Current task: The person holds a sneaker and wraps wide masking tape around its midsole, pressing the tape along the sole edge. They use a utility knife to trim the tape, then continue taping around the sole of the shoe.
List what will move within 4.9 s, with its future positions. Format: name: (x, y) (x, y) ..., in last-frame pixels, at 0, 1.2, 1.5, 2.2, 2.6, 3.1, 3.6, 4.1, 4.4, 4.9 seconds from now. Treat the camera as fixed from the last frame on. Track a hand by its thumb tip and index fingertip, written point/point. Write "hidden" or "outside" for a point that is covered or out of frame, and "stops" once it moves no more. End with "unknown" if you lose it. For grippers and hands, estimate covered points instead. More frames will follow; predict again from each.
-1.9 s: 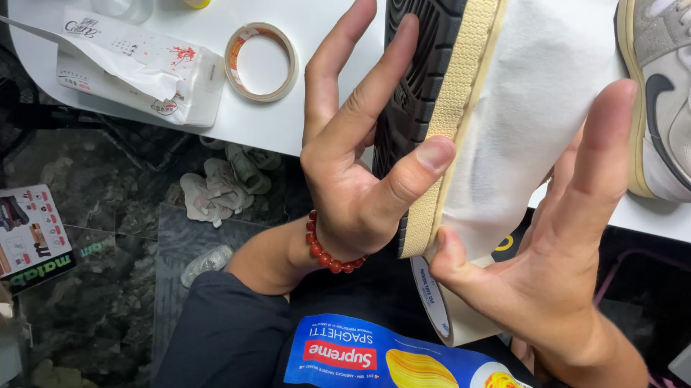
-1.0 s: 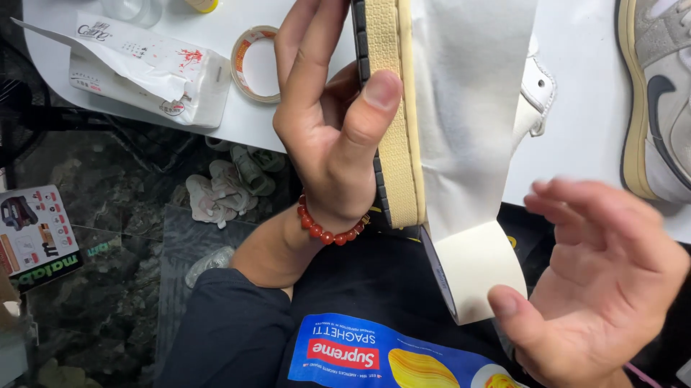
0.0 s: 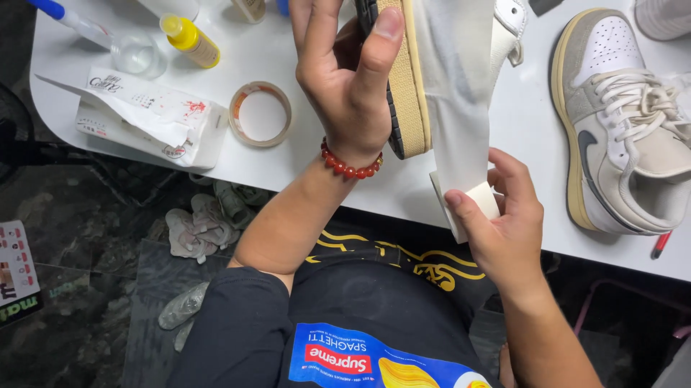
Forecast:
white sneaker with tan midsole: (443, 65) outside outside outside outside outside outside outside stops
wide masking tape roll: (466, 207) (458, 120) (457, 115) (467, 103) (470, 95) (466, 104) (467, 113) (469, 112) (472, 110) (471, 105)
left hand: (389, 22)/outside outside outside outside outside stops
right hand: (449, 191)/(489, 142) (455, 77)/(447, 71) (457, 69)/(445, 70) (446, 66)/(439, 68) (444, 64)/(443, 54) (449, 70)/(444, 60) (449, 80)/(442, 82) (450, 80)/(444, 72) (451, 80)/(446, 67) (442, 78)/(445, 59)

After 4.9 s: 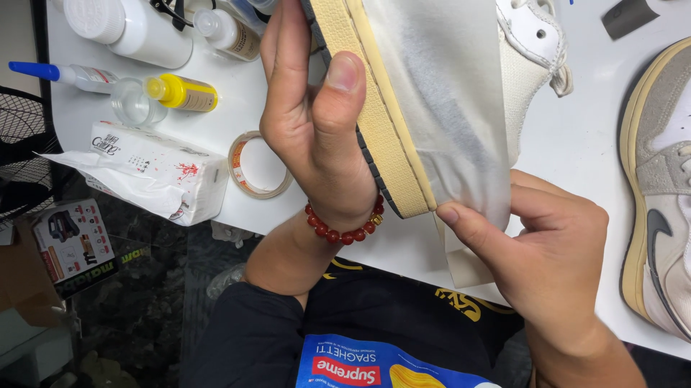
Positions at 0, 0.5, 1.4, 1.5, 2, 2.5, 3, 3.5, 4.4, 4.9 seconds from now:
white sneaker with tan midsole: (437, 92) (436, 93) (506, 247) (503, 261) (486, 292) (479, 318) (472, 327) (497, 319) (477, 343) (472, 342)
wide masking tape roll: (473, 257) (468, 261) (477, 374) (478, 379) outside outside outside outside outside outside
left hand: (341, 75)/(309, 18) (346, 83)/(311, 13) (463, 317)/(394, 184) (467, 338)/(387, 189) (441, 355)/(392, 196) (444, 337)/(381, 278) (432, 359)/(361, 271) outside/(414, 228) outside/(388, 244) outside/(386, 229)
right hand: (444, 212)/(454, 182) (456, 214)/(462, 203) (480, 338)/(498, 345) (485, 344)/(501, 348) (462, 365)/(484, 373) (461, 365)/(483, 373) (467, 366)/(482, 370) (490, 386)/(502, 385) (476, 370)/(474, 338) (461, 381)/(483, 364)

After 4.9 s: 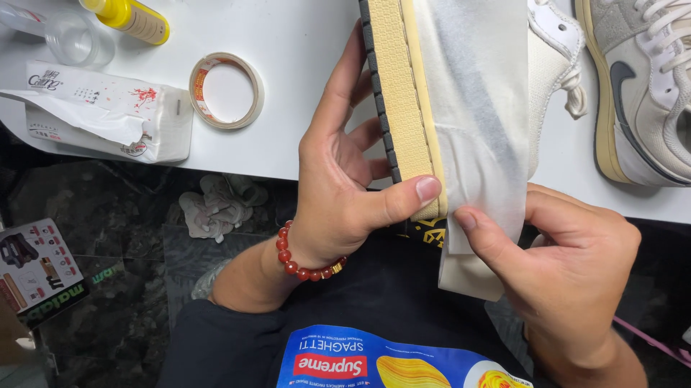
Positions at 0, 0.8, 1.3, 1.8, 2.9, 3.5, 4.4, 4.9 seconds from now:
white sneaker with tan midsole: (464, 97) (470, 105) (462, 103) (453, 99) (477, 98) (469, 86) (447, 98) (438, 114)
wide masking tape roll: (473, 267) (471, 260) (466, 255) (450, 250) (469, 278) (461, 261) (448, 284) (451, 295)
left hand: (428, 182)/(361, 31) (455, 181)/(375, 43) (447, 169)/(369, 42) (438, 160)/(364, 36) (435, 149)/outside (432, 136)/(386, 20) (415, 178)/(422, 178) (411, 192)/(414, 191)
right hand: (463, 211)/(481, 187) (466, 202)/(490, 189) (471, 203)/(480, 188) (464, 211)/(470, 186) (469, 224)/(460, 204) (469, 213)/(456, 196) (471, 246)/(456, 228) (471, 258)/(459, 254)

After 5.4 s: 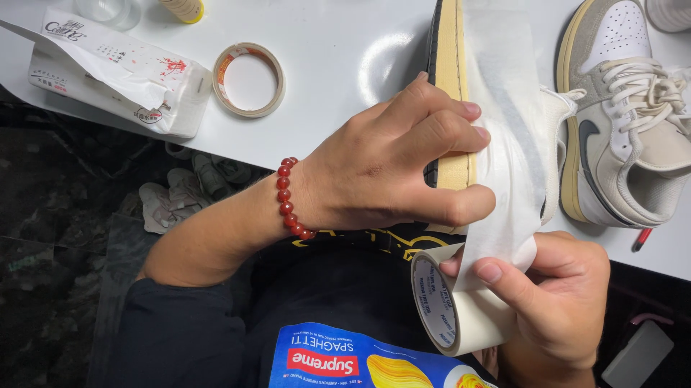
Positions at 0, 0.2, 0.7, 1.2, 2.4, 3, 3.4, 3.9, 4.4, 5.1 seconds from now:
white sneaker with tan midsole: (494, 108) (505, 106) (506, 110) (515, 111) (519, 122) (527, 125) (531, 123) (551, 131) (554, 133) (543, 138)
wide masking tape roll: (462, 300) (461, 301) (470, 303) (477, 296) (486, 299) (485, 281) (491, 283) (504, 288) (510, 288) (498, 292)
left hand: (445, 178)/(468, 198) (449, 185)/(472, 214) (459, 176)/(493, 196) (453, 190)/(487, 209) (457, 181)/(505, 188) (458, 187)/(499, 191) (460, 180)/(511, 184) (462, 202)/(542, 187) (471, 201)/(536, 172) (486, 188)/(521, 212)
right hand: (480, 266)/(468, 258) (488, 270)/(475, 265) (486, 270)/(475, 258) (490, 252)/(492, 239) (502, 242)/(497, 228) (498, 224)/(509, 218) (508, 220)/(503, 211) (504, 231)/(493, 214) (511, 222)/(509, 204) (497, 236)/(493, 236)

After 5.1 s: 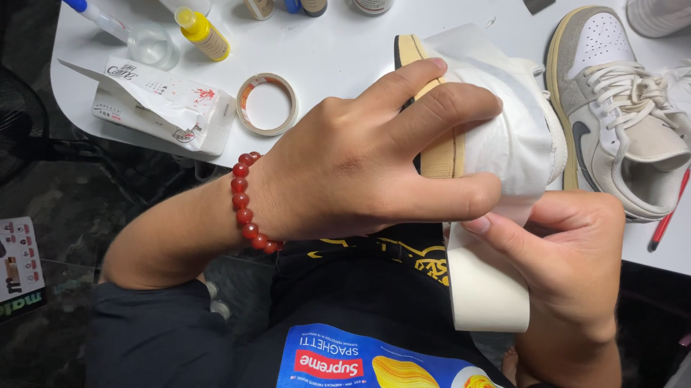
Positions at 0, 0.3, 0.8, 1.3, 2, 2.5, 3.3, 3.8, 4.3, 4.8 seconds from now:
white sneaker with tan midsole: (484, 119) (484, 115) (482, 122) (488, 127) (486, 126) (487, 121) (495, 120) (503, 126) (506, 134) (506, 104)
wide masking tape roll: (488, 280) (492, 284) (492, 302) (499, 299) (486, 279) (475, 273) (482, 275) (503, 316) (485, 286) (473, 262)
left hand: (446, 165)/(475, 181) (430, 163)/(457, 157) (442, 178)/(451, 162) (449, 177)/(475, 193) (437, 178)/(460, 186) (442, 187)/(464, 185) (434, 186)/(469, 196) (428, 190)/(475, 183) (426, 199)/(478, 195) (424, 172)/(484, 160)
right hand: (482, 227)/(480, 228) (477, 229)/(470, 218) (485, 254)/(488, 238) (488, 256)/(493, 236) (479, 233)/(496, 205) (480, 224)/(487, 199) (487, 212)/(486, 191) (506, 246)/(498, 238) (489, 224)/(486, 209) (483, 183)/(489, 176)

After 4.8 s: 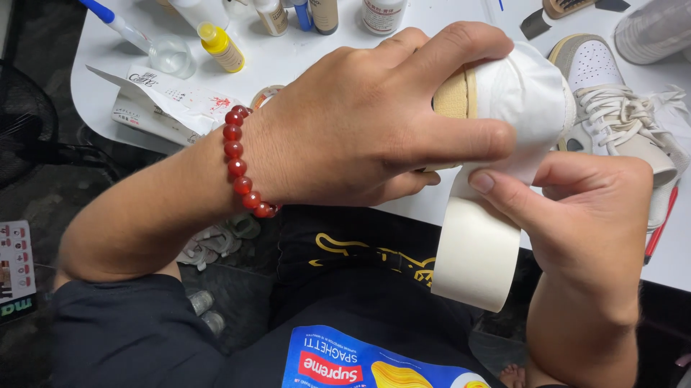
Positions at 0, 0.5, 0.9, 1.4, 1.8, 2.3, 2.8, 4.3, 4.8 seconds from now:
white sneaker with tan midsole: (502, 97) (507, 92) (513, 90) (504, 83) (515, 83) (515, 73) (509, 74) (499, 90) (488, 103)
wide masking tape roll: (476, 253) (464, 242) (484, 238) (477, 221) (475, 216) (479, 199) (509, 205) (462, 217) (475, 241)
left hand: (431, 162)/(484, 143) (432, 161)/(488, 133) (429, 154)/(486, 134) (426, 142)/(474, 108) (420, 126)/(472, 124) (435, 120)/(492, 80) (429, 126)/(489, 79) (457, 141)/(492, 90) (457, 138)/(473, 73)
right hand: (483, 179)/(489, 174) (483, 165)/(492, 159) (497, 172)/(500, 162) (490, 142)/(494, 148) (496, 143)/(500, 142) (519, 233)/(540, 138) (513, 264)/(508, 223) (487, 169)/(477, 145) (485, 167)/(478, 156)

